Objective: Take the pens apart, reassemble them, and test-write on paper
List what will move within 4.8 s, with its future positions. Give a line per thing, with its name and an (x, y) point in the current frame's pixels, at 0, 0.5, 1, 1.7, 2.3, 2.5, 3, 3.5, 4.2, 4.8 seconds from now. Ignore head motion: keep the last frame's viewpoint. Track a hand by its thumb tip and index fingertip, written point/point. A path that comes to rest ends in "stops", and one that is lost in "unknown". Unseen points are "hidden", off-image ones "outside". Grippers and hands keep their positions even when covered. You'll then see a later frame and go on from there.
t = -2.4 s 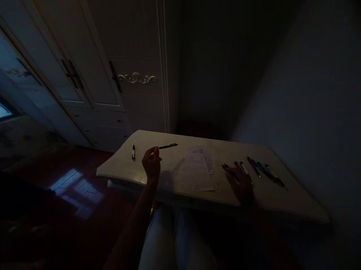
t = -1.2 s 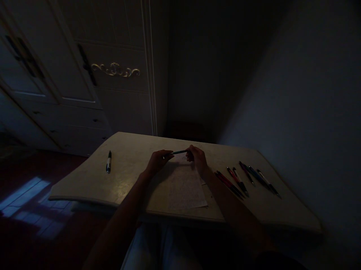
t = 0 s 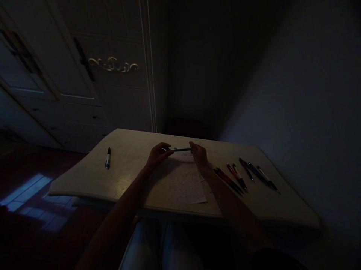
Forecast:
green pen barrel: (177, 150) (171, 149) (171, 147) (173, 147) (171, 147) (173, 146) (170, 145) (167, 147) (164, 151) (163, 157)
thin ink refill: hidden hidden hidden hidden hidden hidden (179, 146) (181, 149) (183, 154) (182, 153)
left hand: (174, 152)/(170, 147) (164, 141)/(165, 153) (165, 142)/(164, 152) (170, 147)/(168, 150) (165, 141)/(166, 148) (171, 148)/(168, 146) (163, 142)/(163, 150) (164, 144)/(162, 145) (162, 144)/(162, 145) (160, 150)/(159, 152)
right hand: (190, 142)/(192, 153) (185, 148)/(187, 147) (187, 146)/(187, 144) (190, 142)/(191, 147) (189, 145)/(189, 147) (191, 142)/(192, 148) (189, 147)/(190, 145) (194, 149)/(194, 147) (195, 151)/(194, 149) (194, 148)/(195, 148)

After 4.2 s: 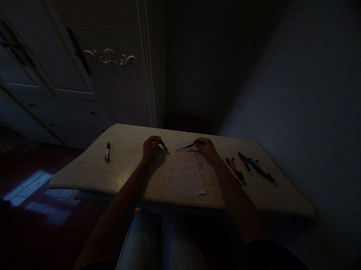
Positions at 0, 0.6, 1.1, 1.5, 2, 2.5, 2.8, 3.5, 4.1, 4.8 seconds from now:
green pen barrel: (164, 146) (162, 151) (163, 152) (163, 154) (164, 155) (164, 155) hidden hidden hidden hidden
black pen grip section: (190, 146) (190, 143) (189, 143) (187, 146) (188, 148) (184, 149) (181, 150) (179, 145) (182, 144) (180, 147)
thin ink refill: (182, 149) (181, 147) (177, 145) (176, 147) (174, 144) stops
left hand: (161, 138)/(161, 139) (159, 144)/(159, 146) (173, 150)/(172, 147) (170, 147)/(171, 147) (167, 145)/(168, 145) (165, 147)/(165, 148) (168, 146)/(166, 147) (173, 152)/(173, 147) (169, 144)/(170, 145) (175, 147)/(174, 147)
right hand: (194, 145)/(194, 143) (193, 141)/(194, 142) (193, 143)/(193, 143) (192, 145)/(191, 144) (192, 146)/(191, 146) (188, 147)/(187, 146) (187, 148)/(187, 147) (184, 150)/(182, 149) (186, 146)/(185, 146) (178, 146)/(177, 145)

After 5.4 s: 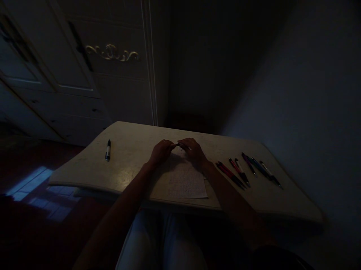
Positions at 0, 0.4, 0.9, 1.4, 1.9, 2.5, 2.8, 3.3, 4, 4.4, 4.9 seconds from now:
left hand: (175, 144)/(174, 148) (177, 145)/(175, 149) (176, 142)/(175, 138) (172, 141)/(173, 143) (173, 137)/(171, 146) (173, 136)/(175, 138) (175, 136)/(175, 139) (177, 138)/(176, 137) (175, 140)/(169, 143) (174, 137)/(169, 145) (175, 137)/(170, 143)
right hand: (179, 145)/(177, 144) (182, 147)/(178, 148) (182, 146)/(180, 149) (179, 148)/(177, 152) (174, 151)/(174, 151) (173, 148)/(172, 152) (176, 147)/(175, 151) (177, 149)/(176, 152) (177, 149)/(179, 156) (178, 146)/(177, 145) (181, 143)/(181, 147)

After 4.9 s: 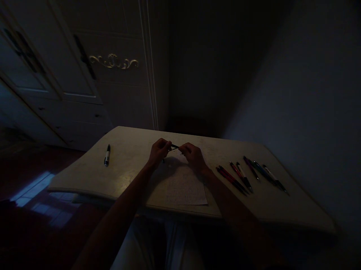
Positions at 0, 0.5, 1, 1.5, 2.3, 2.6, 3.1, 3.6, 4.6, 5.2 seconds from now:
black pen grip section: (175, 146) (175, 147) (179, 149) (180, 150) (175, 154) stops
left hand: (173, 142)/(169, 147) (173, 142)/(169, 147) (180, 153)/(178, 152) (180, 153)/(178, 152) (174, 153)/(172, 154) (168, 143)/(166, 148) unknown
right hand: (179, 147)/(180, 151) (180, 146)/(182, 155) (185, 144)/(184, 144) (185, 145)/(186, 152) (188, 154)/(184, 153) (189, 149)/(186, 151) (210, 133)/(207, 147) (205, 134)/(202, 149) (185, 150)/(184, 149) (188, 148)/(186, 148)

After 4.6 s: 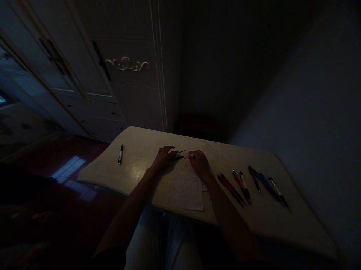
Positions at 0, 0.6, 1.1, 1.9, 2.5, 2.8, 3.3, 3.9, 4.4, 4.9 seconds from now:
thin ink refill: (180, 151) (180, 151) (178, 153) (178, 151) (177, 149) (177, 149) (177, 150) (174, 145) (178, 148) (178, 149)
left hand: (175, 156)/(178, 152) (173, 157)/(175, 156) (166, 147)/(168, 147) (167, 149)/(168, 147) (169, 150)/(169, 149) (169, 151)/(169, 150) (171, 153)/(172, 151) (167, 149)/(168, 147) (167, 150)/(169, 150) (167, 150)/(169, 150)
right hand: (190, 155)/(188, 154) (192, 153)/(190, 152) (185, 152)/(183, 150) (183, 150)/(182, 152) (184, 149)/(182, 151) (184, 150)/(181, 151) (183, 149)/(183, 142) (184, 159)/(185, 156) (188, 151)/(187, 152) (188, 150)/(187, 150)

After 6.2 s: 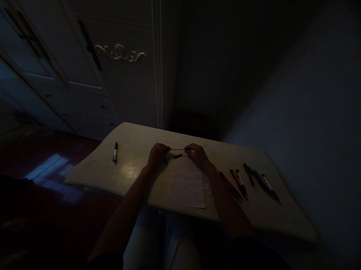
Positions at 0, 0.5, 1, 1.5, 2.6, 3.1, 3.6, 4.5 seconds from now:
green pen barrel: (165, 159) (165, 159) (165, 159) (165, 159) (167, 145) (172, 141) (171, 143) (175, 146)
thin ink refill: (178, 149) (178, 148) (177, 150) (180, 149) (186, 144) (188, 142) (187, 143) (184, 145)
left hand: (169, 150)/(171, 150) (167, 148)/(169, 149) (170, 151)/(171, 148) (172, 152)/(171, 143) (169, 146)/(168, 145) (175, 142)/(172, 140) (174, 144)/(172, 142) (178, 148)/(175, 144)
right hand: (185, 151)/(184, 150) (188, 149)/(187, 148) (184, 152)/(182, 149) (185, 150)/(184, 149) (191, 146)/(190, 145) (194, 144)/(193, 143) (194, 144)/(193, 143) (189, 145)/(188, 145)

